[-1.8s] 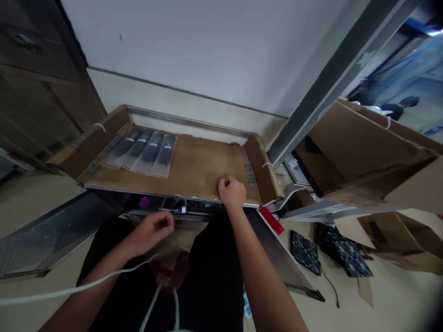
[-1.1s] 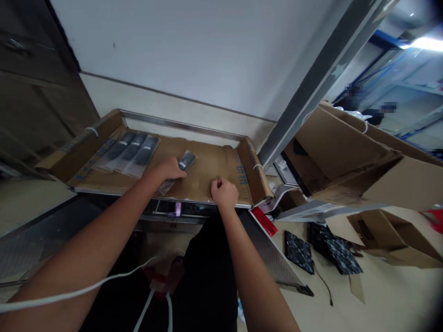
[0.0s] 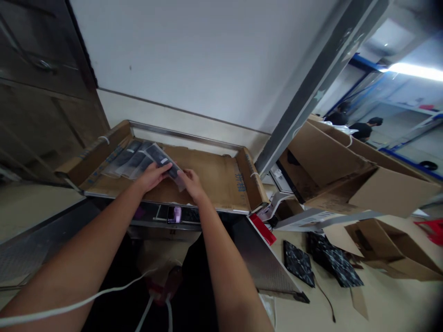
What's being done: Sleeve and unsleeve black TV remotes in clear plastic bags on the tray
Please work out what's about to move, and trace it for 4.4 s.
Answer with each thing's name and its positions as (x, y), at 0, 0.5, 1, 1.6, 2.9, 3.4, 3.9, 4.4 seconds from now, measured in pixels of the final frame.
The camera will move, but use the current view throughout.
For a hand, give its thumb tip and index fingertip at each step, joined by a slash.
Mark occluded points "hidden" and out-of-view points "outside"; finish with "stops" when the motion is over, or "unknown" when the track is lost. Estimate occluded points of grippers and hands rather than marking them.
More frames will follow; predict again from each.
black TV remote: (164, 162) (174, 169) (183, 164) (226, 169) (236, 173) stops
clear plastic bag: (167, 166) (176, 170) (180, 158) (178, 166) (179, 183) (176, 179) (189, 171) (205, 168)
left hand: (174, 165)/(173, 162) (154, 154)/(162, 160) (171, 138)/(170, 152) (157, 149)/(160, 158) (163, 159)/(165, 161) (162, 161)/(161, 158) (167, 162)/(168, 159) (164, 161)/(163, 158)
right hand: (180, 172)/(182, 172) (190, 178)/(192, 179) (182, 186)/(190, 171) (223, 177)/(231, 170) (191, 179)/(193, 186) (189, 185)/(192, 188) (215, 172)/(212, 175) (223, 177)/(225, 173)

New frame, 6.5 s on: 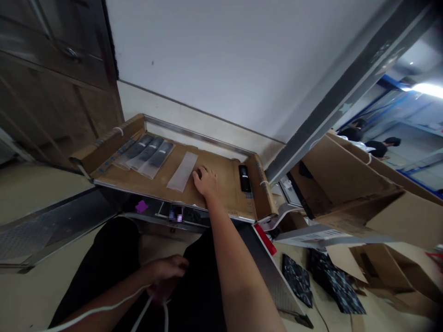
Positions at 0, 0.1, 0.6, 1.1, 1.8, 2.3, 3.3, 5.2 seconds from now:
black TV remote: (160, 155) (160, 155) (163, 153) (156, 172) (160, 273) (158, 269) (162, 269) (238, 176)
clear plastic bag: (156, 160) (156, 160) (160, 158) (153, 182) (162, 283) (160, 277) (159, 264) (149, 205)
left hand: (189, 278)/(190, 272) (188, 254)/(187, 255) (165, 160)/(161, 155) (163, 187)/(156, 185) (144, 242)/(144, 252) (143, 228)/(153, 225) (170, 223)/(148, 233) (147, 162)/(126, 176)
right hand: (195, 172)/(197, 169) (195, 172)/(198, 169) (196, 171)/(199, 171) (205, 167)/(203, 172) (149, 285)/(149, 263) (146, 300)/(146, 270) (151, 301)/(154, 277) (221, 172)/(218, 172)

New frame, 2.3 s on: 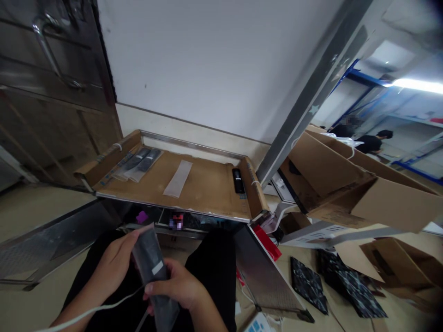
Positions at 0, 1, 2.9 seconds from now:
black TV remote: (155, 267) (158, 267) (230, 179)
clear plastic bag: (157, 275) (155, 262) (141, 203)
left hand: (141, 231)/(151, 229) (165, 224)/(146, 235) (140, 168)/(123, 182)
right hand: (144, 297)/(146, 273) (149, 299)/(153, 280) (214, 177)/(211, 177)

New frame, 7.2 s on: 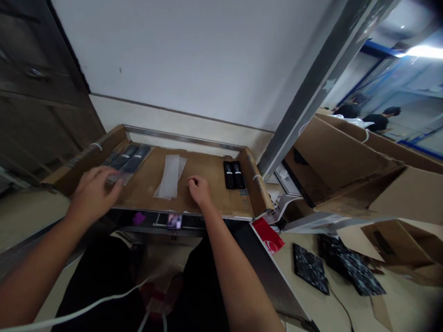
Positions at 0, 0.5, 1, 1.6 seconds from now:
black TV remote: (134, 161) (137, 161) (146, 161) (146, 161)
clear plastic bag: (131, 165) (135, 166) (144, 166) (143, 167)
left hand: (123, 185)/(120, 178) (142, 172)/(135, 163) (149, 169)/(140, 163) (147, 173)/(137, 165)

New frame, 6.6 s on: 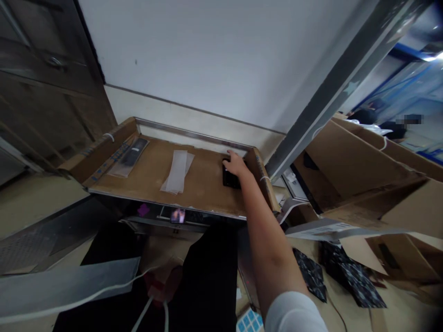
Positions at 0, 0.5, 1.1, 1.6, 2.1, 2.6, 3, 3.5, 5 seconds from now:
clear plastic bag: hidden (107, 242) (165, 179) (178, 168) (176, 168) (179, 168) (177, 169) (179, 169) (183, 170)
right hand: (225, 160)/(227, 151) (132, 261)/(137, 244) (195, 197)/(195, 204) (204, 174)/(208, 172) (164, 170)/(165, 159) (163, 173)/(166, 162) (160, 166)/(165, 156) (162, 155)/(176, 148) (180, 152)/(181, 157)

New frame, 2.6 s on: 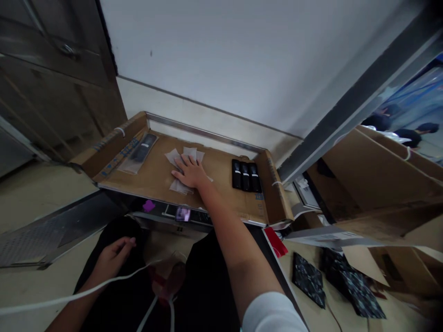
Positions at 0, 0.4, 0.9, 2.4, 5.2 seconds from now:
right hand: (172, 172)/(175, 160) (170, 164)/(175, 154) (172, 153)/(186, 146) (190, 151)/(191, 156) (220, 188)/(218, 195)

